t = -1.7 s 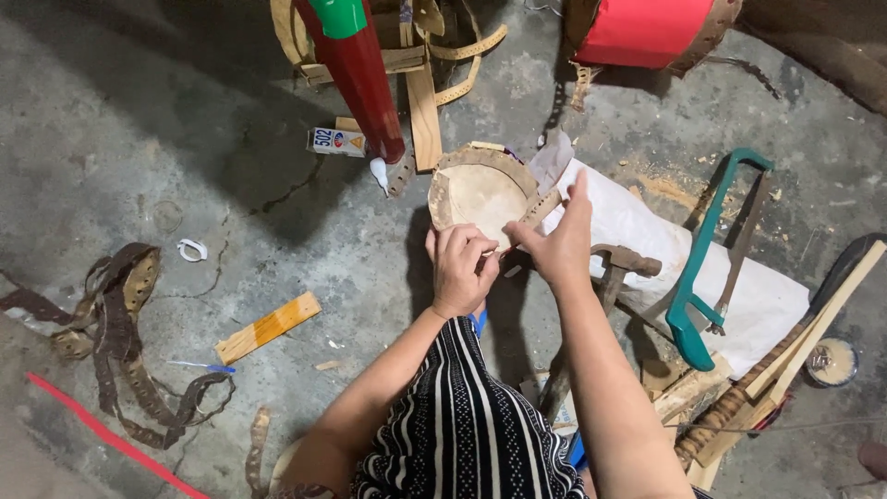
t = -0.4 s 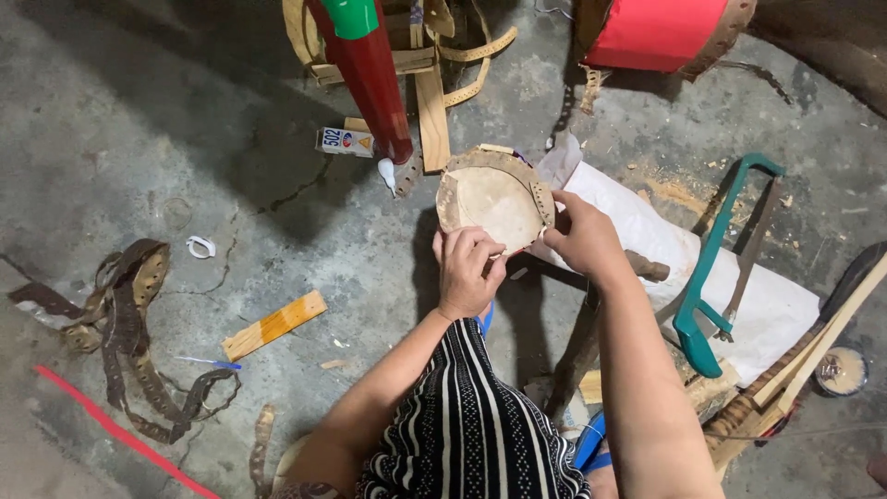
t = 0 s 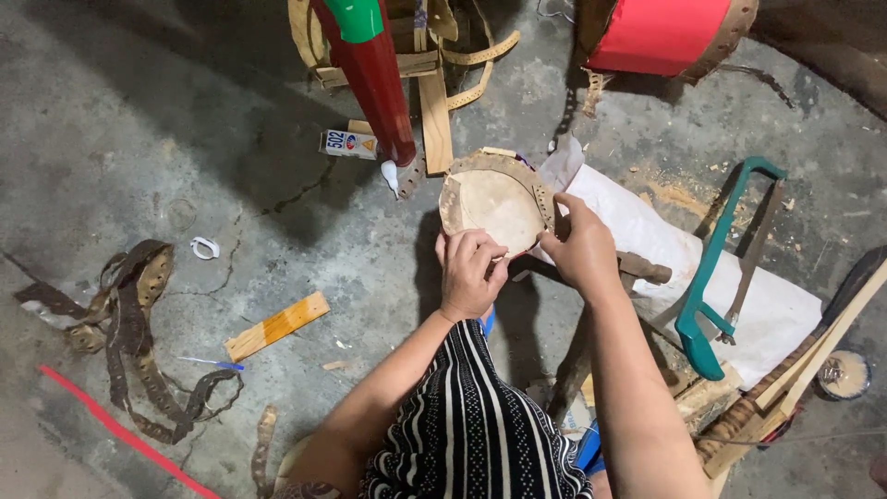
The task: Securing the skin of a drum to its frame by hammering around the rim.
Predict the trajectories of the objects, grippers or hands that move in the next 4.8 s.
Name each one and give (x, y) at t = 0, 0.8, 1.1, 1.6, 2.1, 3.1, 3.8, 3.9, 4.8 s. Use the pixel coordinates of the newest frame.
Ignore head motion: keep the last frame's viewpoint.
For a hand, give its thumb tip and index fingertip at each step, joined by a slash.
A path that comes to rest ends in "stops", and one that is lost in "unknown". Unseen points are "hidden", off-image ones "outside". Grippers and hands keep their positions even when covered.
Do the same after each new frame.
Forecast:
claw hammer with dark wooden handle: (581, 330) (581, 330) (581, 330) (581, 330) (581, 330) (581, 330) (612, 303) (607, 303) (554, 320)
right hand: (546, 241)/(560, 199) (555, 230)/(552, 216) (549, 244)/(556, 214) (564, 233)/(554, 189) (537, 248)/(551, 214) (570, 246)/(595, 219) (593, 316)/(607, 308) (590, 312)/(602, 303) (538, 339)/(557, 324)

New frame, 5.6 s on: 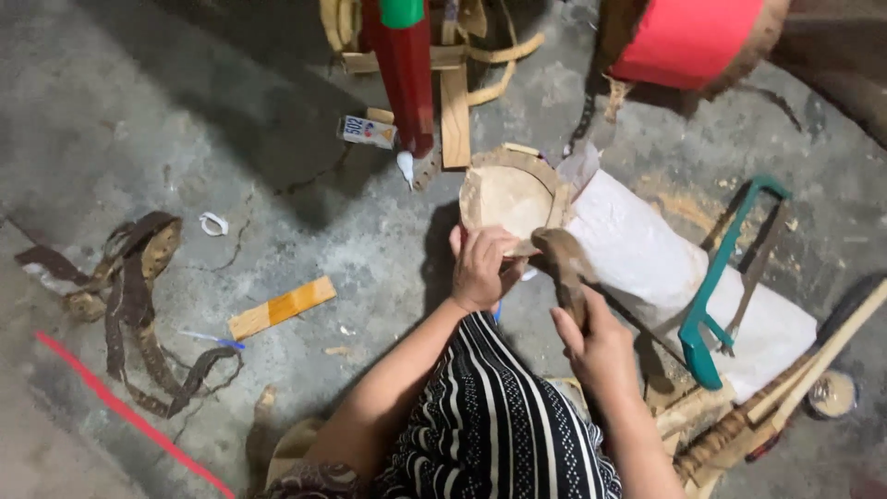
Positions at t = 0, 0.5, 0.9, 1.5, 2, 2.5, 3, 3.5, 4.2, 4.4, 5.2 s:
claw hammer with dark wooden handle: (570, 291) (582, 289) (606, 289) (617, 286) (605, 287) (579, 294) (570, 286) (573, 285) (563, 287) (578, 280) (592, 288)
left hand: (527, 253)/(514, 235) (523, 250)/(513, 236) (511, 233)/(509, 212) (516, 234)/(510, 236) (519, 239)/(512, 242) (522, 237)/(517, 239) (520, 238)/(518, 241) (522, 232)/(519, 237) (525, 241)/(517, 241) (522, 236)/(518, 240) (522, 235)/(515, 240)
right hand: (557, 311)/(577, 289) (562, 315)/(578, 306) (591, 319)/(609, 291) (597, 315)/(614, 290) (588, 313)/(607, 289) (561, 314)/(578, 294) (557, 306)/(577, 287) (557, 305)/(578, 283) (547, 307)/(569, 286) (557, 313)/(581, 288) (574, 310)/(590, 290)

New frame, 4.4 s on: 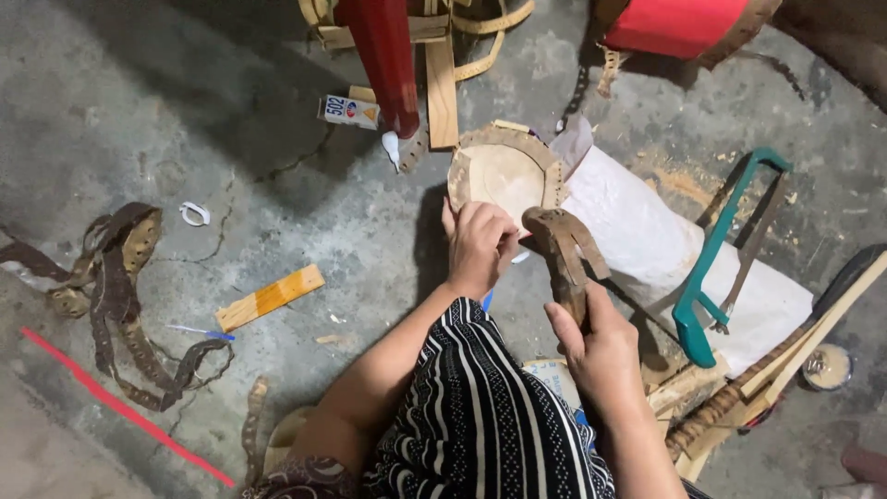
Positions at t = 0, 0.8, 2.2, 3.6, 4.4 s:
claw hammer with dark wooden handle: (570, 277) (584, 285) (565, 276) (591, 282) (558, 277)
right hand: (550, 311)/(573, 285) (567, 307)/(583, 287) (548, 300)/(567, 290) (581, 301)/(589, 295) (537, 302)/(556, 288)

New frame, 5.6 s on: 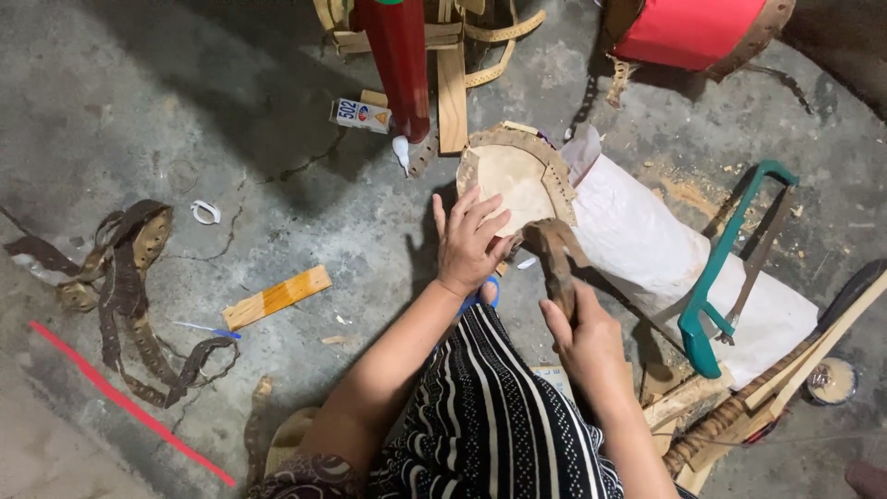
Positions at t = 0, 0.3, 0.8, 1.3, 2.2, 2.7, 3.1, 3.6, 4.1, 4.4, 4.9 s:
claw hammer with dark wooden handle: (560, 283) (581, 281) (591, 281) (550, 272) (596, 279) (594, 280) (585, 280) (578, 279) (565, 279) (572, 275) (578, 277)
right hand: (548, 304)/(567, 292) (561, 307)/(582, 293) (572, 311)/(589, 295) (530, 294)/(551, 278) (579, 297)/(591, 301) (577, 296)/(587, 301) (567, 300)/(580, 294) (560, 301)/(574, 287) (545, 301)/(564, 287) (556, 298)/(572, 285) (558, 303)/(578, 289)

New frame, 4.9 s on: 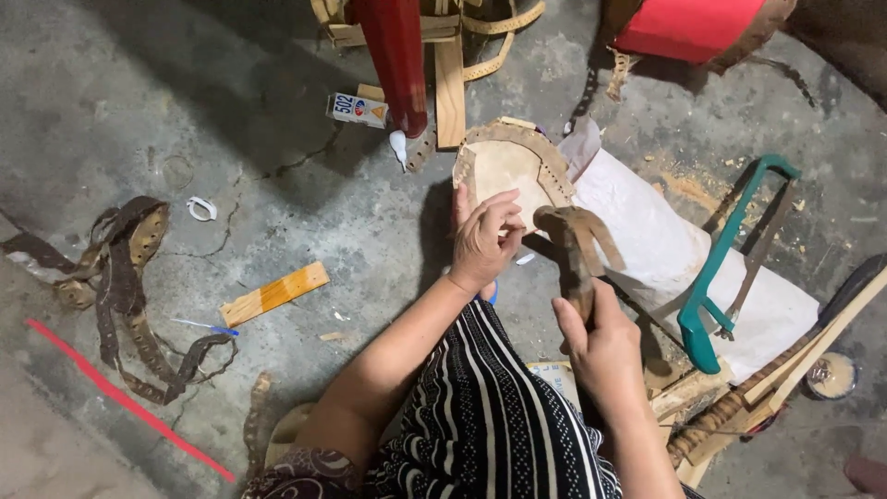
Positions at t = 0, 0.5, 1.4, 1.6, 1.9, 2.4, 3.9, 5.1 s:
claw hammer with dark wooden handle: (577, 277) (557, 274) (609, 300) (573, 307) (546, 311) (550, 305) (567, 329) (567, 329)
left hand: (520, 228)/(516, 215) (519, 229)/(513, 214) (518, 228)/(527, 220) (521, 229)/(530, 221) (523, 228)/(531, 223) (523, 225)/(528, 225) (528, 233)/(523, 234) (528, 235)/(523, 235)
right hand: (557, 303)/(577, 288) (540, 297)/(561, 286) (580, 306)/(610, 302) (553, 320)/(578, 315) (528, 326)/(551, 314) (528, 312)/(549, 305) (553, 224)/(571, 205) (544, 214)/(563, 205)

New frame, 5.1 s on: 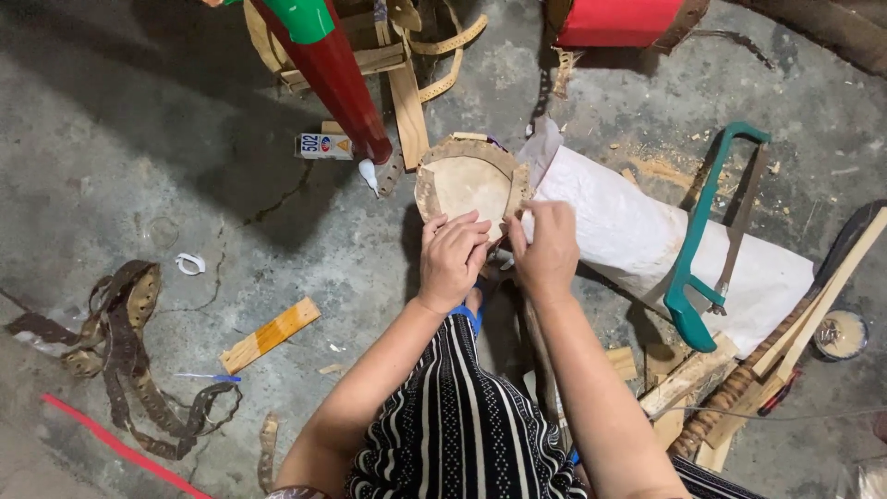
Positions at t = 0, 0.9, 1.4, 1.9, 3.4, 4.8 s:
left hand: (492, 239)/(488, 240) (490, 216)/(482, 221) (511, 204)/(499, 213) (503, 228)/(494, 234) stops
right hand: (508, 215)/(524, 204) (512, 228)/(538, 204) (546, 208)/(559, 180) (510, 213)/(545, 182) (509, 207)/(541, 182) (534, 217)/(552, 194)

